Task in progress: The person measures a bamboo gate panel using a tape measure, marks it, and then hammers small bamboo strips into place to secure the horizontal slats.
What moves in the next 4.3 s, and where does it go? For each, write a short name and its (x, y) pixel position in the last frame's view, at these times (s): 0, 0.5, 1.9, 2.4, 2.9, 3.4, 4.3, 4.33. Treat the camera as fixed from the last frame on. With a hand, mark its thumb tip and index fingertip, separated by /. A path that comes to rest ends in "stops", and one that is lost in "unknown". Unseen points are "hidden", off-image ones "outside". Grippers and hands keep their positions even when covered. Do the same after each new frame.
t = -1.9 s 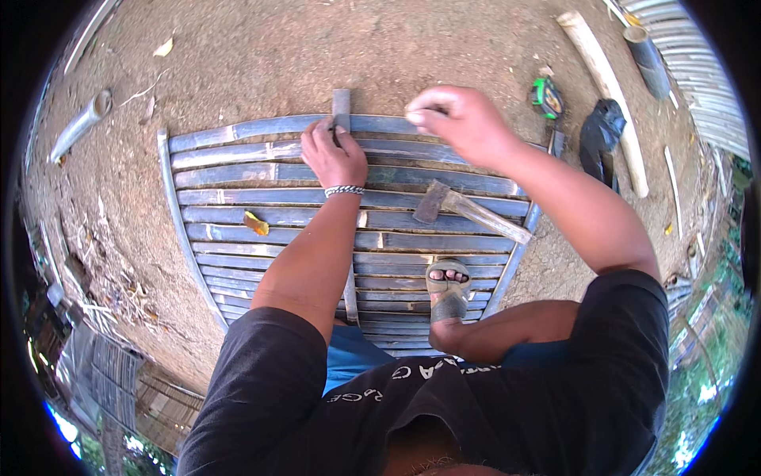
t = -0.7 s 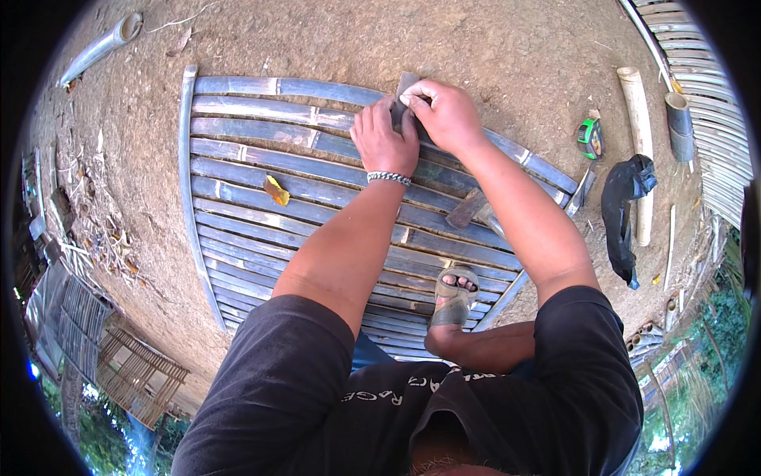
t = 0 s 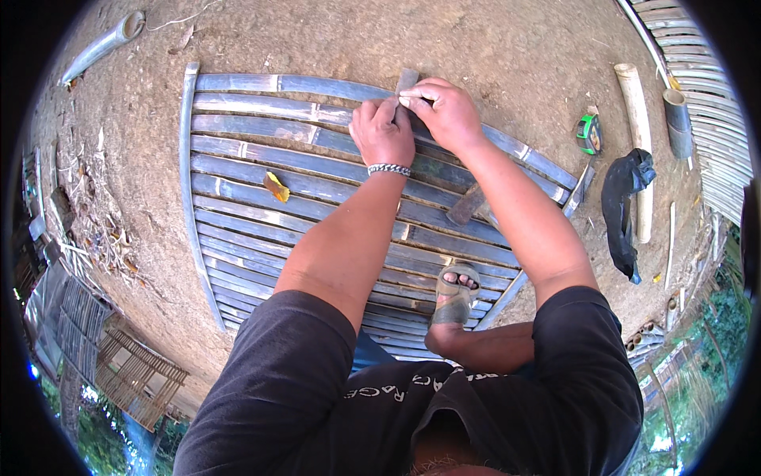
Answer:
hatchet with wooden handle: (479, 209) (479, 209) (451, 121) (457, 123) (463, 131) (446, 122) (460, 116) (464, 115)
right hand: (407, 99)/(406, 94) (519, 245)/(524, 214) (481, 168)/(478, 136) (482, 166)/(478, 133) (483, 170)/(479, 136) (484, 163)/(482, 132) stops

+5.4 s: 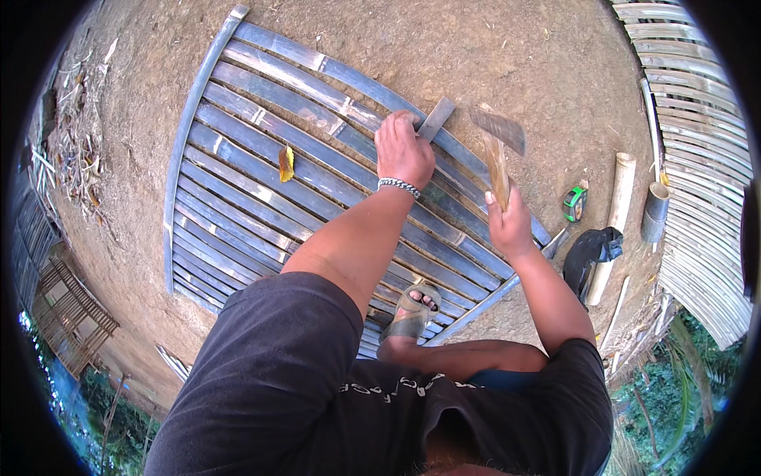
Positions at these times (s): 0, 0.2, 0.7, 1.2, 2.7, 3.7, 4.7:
hatchet with wooden handle: (496, 152) (500, 154) (484, 145) (463, 64) (431, 158) (394, 167) (411, 169)
left hand: (417, 137)/(415, 119) (415, 137)/(416, 116) (412, 136)/(413, 116) (412, 131)/(410, 111) (403, 164)/(385, 131) (384, 179)/(354, 146) unknown
right hand: (489, 197)/(500, 173) (503, 197)/(517, 174) (479, 189)/(499, 171) (440, 108)/(479, 106) (433, 203)/(435, 207) (405, 220)/(421, 188) (407, 214)/(407, 195)

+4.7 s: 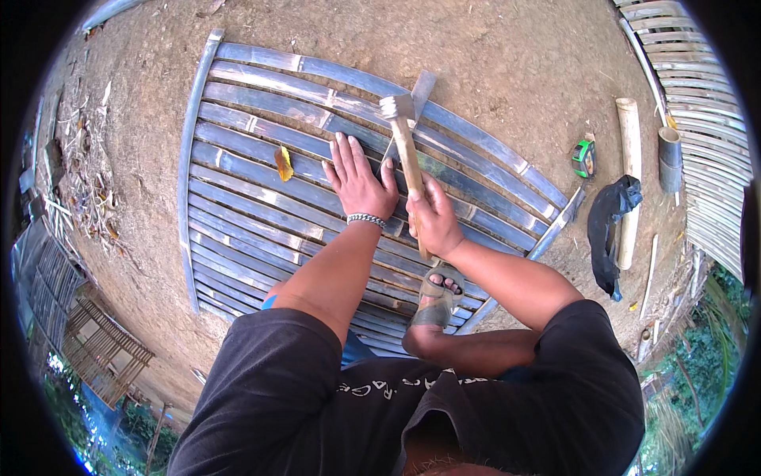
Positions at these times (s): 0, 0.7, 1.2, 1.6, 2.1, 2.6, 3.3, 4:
hatchet with wooden handle: (405, 149) (400, 155) (373, 160) (400, 148) (386, 145) (386, 146) (372, 144) (393, 141)
right hand: (408, 194)/(408, 176) (401, 199)/(417, 172) (387, 190)/(390, 186) (396, 180)/(392, 182) (381, 178)/(377, 179) (386, 171)/(381, 181) (381, 166)/(371, 175) (388, 161)/(375, 169)

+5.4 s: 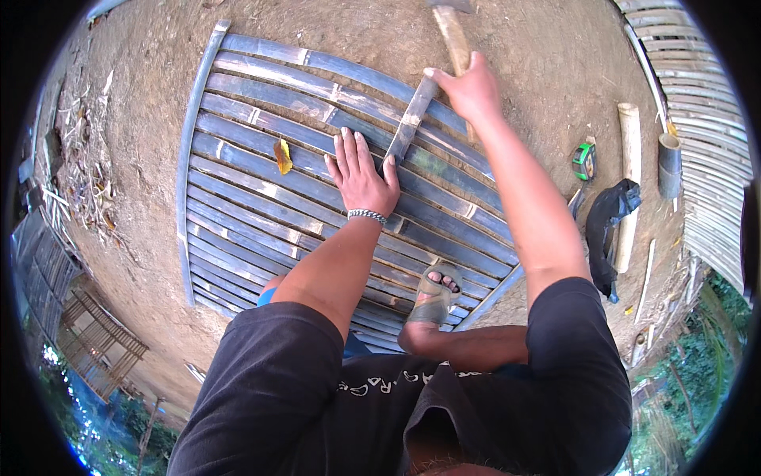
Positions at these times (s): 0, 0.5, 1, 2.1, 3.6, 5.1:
hatchet with wooden handle: (453, 38) (443, 40) (438, 69) (430, 76) (424, 76) (386, 48)
left hand: (388, 159)/(356, 133) (404, 111)/(366, 87) (408, 114)/(369, 92) stops
right hand: (432, 72)/(469, 69) (424, 72)/(459, 69) (480, 80)/(462, 55) (473, 67)/(446, 51) (459, 61)/(429, 45) (451, 45)/(420, 29)

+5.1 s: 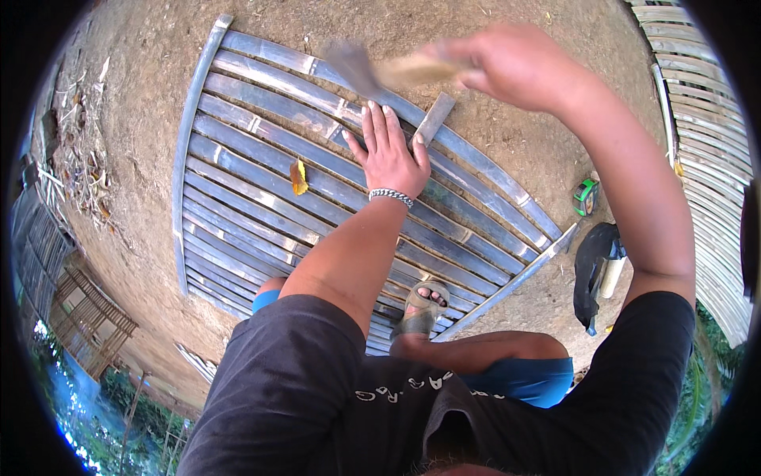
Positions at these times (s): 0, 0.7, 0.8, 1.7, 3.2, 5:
hatchet with wooden handle: (402, 69) (440, 86) (455, 111) (474, 149) (445, 133) (445, 137)
right hand: (473, 76)/(442, 51) (491, 118)/(469, 82) (501, 124)/(480, 91) (480, 183)/(489, 157) (479, 172)/(474, 139) (478, 164)/(472, 129)

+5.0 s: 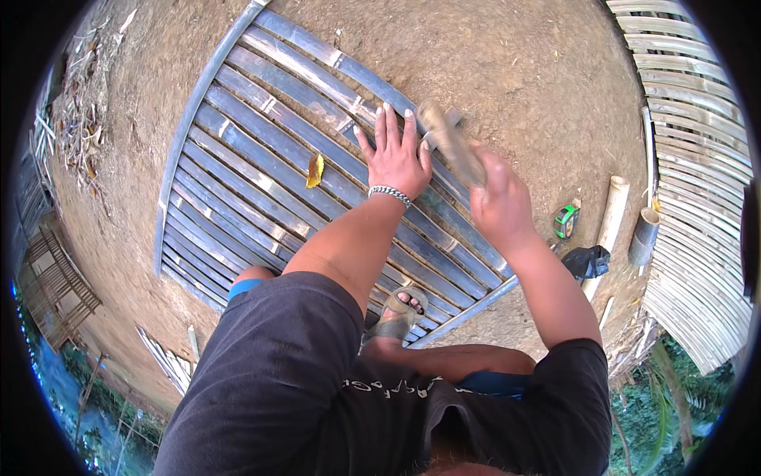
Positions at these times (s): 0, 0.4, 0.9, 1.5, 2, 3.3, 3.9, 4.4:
hatchet with wooden handle: (452, 145) (457, 156) (461, 153) (459, 156) (507, 196) (502, 305) (494, 326) (494, 326)
green and black tape measure: (566, 220) (566, 220) (566, 220) (566, 220) (566, 220) (566, 220) (572, 207) (491, 297)
left hand: (422, 145)/(404, 113) (423, 145)/(407, 113) (416, 147)/(401, 116) (419, 146)/(407, 115) (414, 147)/(401, 114) (325, 259)/(305, 222) (300, 294)/(276, 261) (306, 321)/(270, 281)
right hand: (475, 175)/(475, 143) (481, 191)/(482, 166) (471, 189)/(476, 167) (470, 186)/(478, 166) (499, 220)/(511, 205) (480, 318)/(498, 317) (558, 199)/(583, 201) (482, 297)/(509, 279)

